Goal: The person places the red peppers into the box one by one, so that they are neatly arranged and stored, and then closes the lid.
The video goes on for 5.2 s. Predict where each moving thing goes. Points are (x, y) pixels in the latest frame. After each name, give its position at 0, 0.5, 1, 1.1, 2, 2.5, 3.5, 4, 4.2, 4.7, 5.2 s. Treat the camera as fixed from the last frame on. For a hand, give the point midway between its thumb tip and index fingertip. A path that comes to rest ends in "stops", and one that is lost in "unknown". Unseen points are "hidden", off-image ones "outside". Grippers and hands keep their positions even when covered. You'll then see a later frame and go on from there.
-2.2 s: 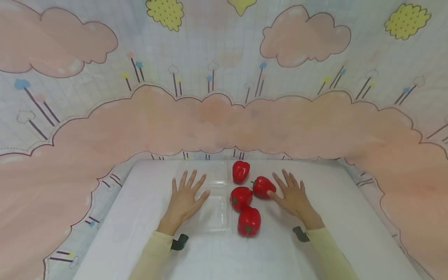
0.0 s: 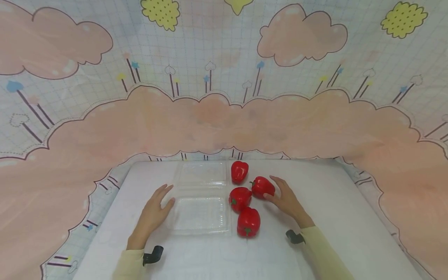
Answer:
red bell pepper: (262, 187) (262, 187) (262, 187) (262, 187) (264, 186) (269, 182) (263, 177) (256, 180) (252, 181) (244, 184) (233, 188)
left hand: (168, 192) (166, 198) (166, 202) stops

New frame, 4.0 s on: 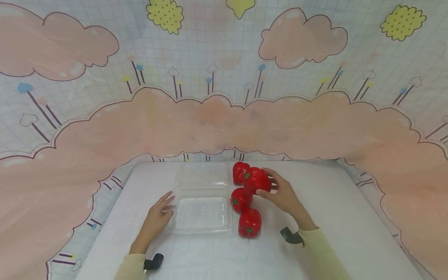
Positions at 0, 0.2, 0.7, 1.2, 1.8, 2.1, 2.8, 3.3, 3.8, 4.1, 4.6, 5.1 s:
red bell pepper: (257, 180) (253, 181) (245, 184) (235, 187) (224, 192) (218, 194) (206, 195) (201, 195) (196, 197) (192, 197) stops
right hand: (254, 180) (251, 181) (243, 185) (232, 187) (220, 192) (214, 194) (201, 195) (196, 193) (191, 195) (187, 196) stops

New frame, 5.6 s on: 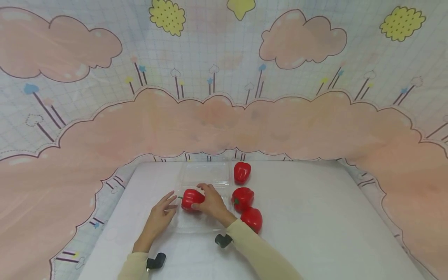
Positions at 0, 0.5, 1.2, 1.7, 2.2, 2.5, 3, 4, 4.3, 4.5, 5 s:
right hand: (190, 196) (194, 190) (204, 190) (214, 188) (225, 189) (230, 192) (237, 197) (243, 211) (243, 215) (243, 218) (244, 220)

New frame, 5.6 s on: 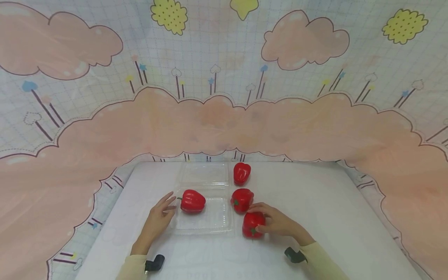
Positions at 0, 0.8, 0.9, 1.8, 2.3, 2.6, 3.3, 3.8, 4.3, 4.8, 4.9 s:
red bell pepper: (254, 225) (257, 223) (257, 223) (258, 211) (259, 205) (258, 203) (259, 200) (255, 200) (246, 198) (238, 197) (236, 197)
right hand: (246, 221) (250, 220) (250, 220) (251, 207) (248, 203) (246, 199) (249, 193) (243, 197) (235, 195) (228, 194) (226, 194)

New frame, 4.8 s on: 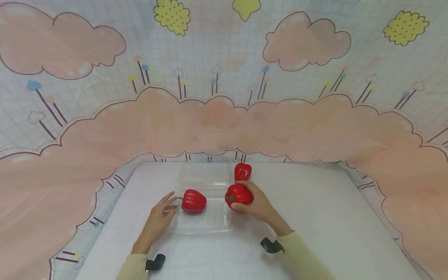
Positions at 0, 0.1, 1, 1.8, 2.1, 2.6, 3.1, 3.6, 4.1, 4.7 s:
red bell pepper: (239, 197) (237, 197) (220, 194) (216, 196) (215, 196) (215, 198) stops
right hand: (229, 194) (227, 194) (211, 193) (206, 195) (206, 195) (207, 196) (207, 201) (210, 202) (211, 200) (217, 194)

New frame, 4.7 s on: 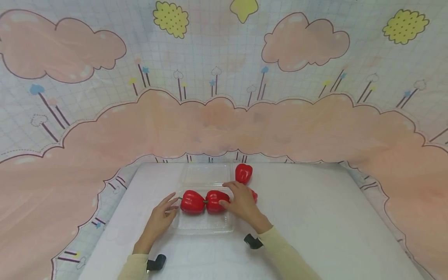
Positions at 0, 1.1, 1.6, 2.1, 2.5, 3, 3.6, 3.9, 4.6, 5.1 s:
red bell pepper: (253, 197) (253, 197) (253, 197) (253, 197) (242, 200) (242, 201) (243, 201) (242, 201) (246, 197) (247, 194)
right hand: (217, 195) (238, 196) (244, 196) (248, 197) (244, 197) (242, 196) (242, 197) (242, 199) (244, 197) (244, 194)

